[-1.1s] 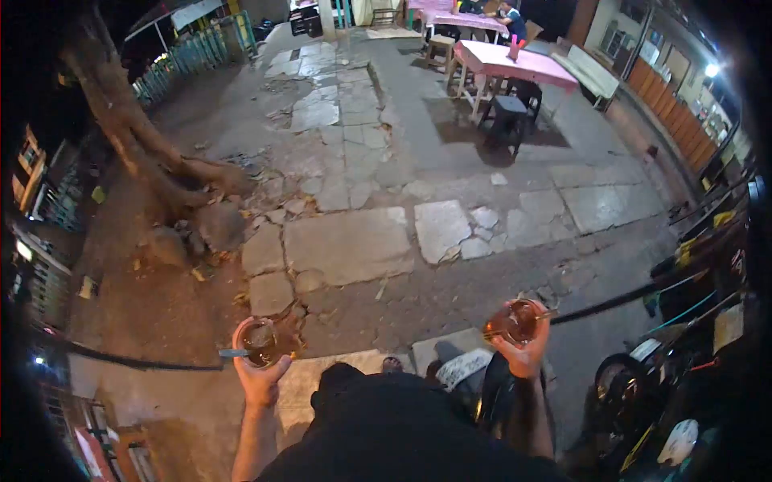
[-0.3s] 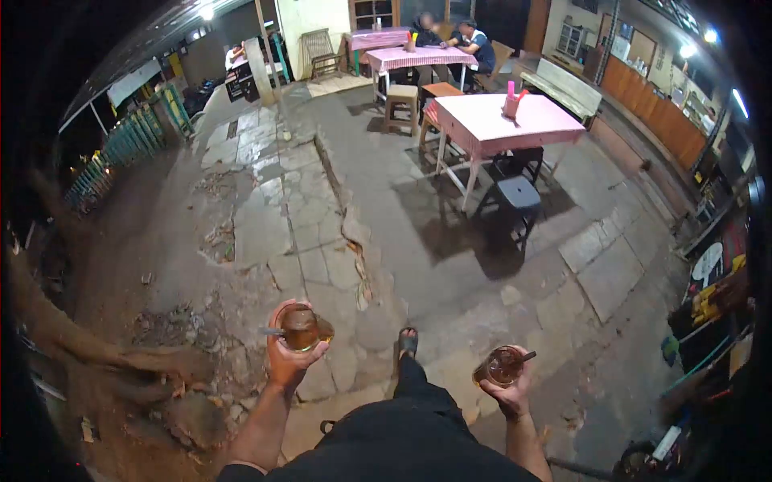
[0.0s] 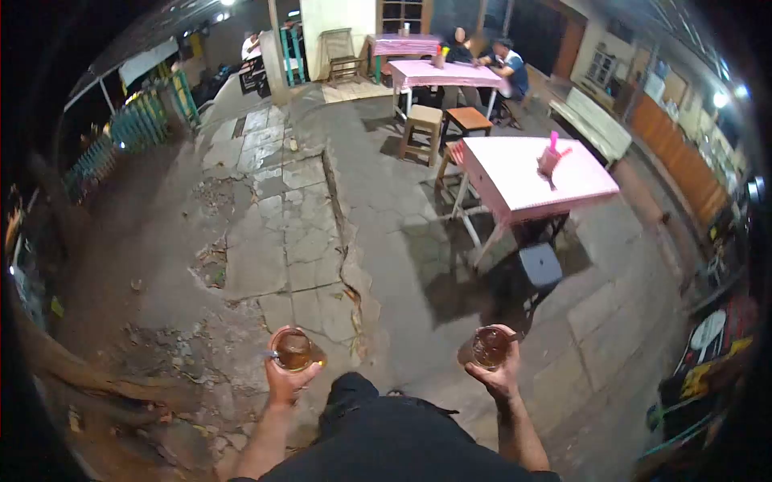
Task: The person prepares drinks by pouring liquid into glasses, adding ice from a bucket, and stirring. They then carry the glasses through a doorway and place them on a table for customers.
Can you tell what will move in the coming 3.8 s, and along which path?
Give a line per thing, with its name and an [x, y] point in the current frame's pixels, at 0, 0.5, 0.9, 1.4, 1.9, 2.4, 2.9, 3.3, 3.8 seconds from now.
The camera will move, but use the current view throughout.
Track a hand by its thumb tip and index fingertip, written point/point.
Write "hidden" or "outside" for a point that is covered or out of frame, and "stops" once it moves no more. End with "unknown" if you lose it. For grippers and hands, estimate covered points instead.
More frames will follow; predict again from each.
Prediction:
glass of iced tea with spoon: [296, 349] [326, 153] [361, 83] [358, 61] [370, 47] [387, 47] [410, 54] [434, 63] [454, 66]
glass of iced tea with spoon: [486, 347] [446, 156] [433, 95] [414, 61] [413, 57] [424, 51] [436, 54] [459, 64] [470, 65]
left hand: [320, 364]/[288, 325] [341, 159]/[324, 144] [370, 87]/[359, 78] [365, 62]/[358, 59] [374, 50]/[373, 45] [388, 50]/[390, 47] [410, 56]/[413, 53] [435, 64]/[436, 63] [455, 68]/[455, 64]
right hand: [465, 364]/[491, 326] [434, 163]/[451, 146] [425, 96]/[438, 92] [407, 63]/[419, 59] [406, 57]/[418, 57] [418, 51]/[428, 51] [430, 54]/[440, 54] [453, 63]/[463, 63] [465, 64]/[473, 65]

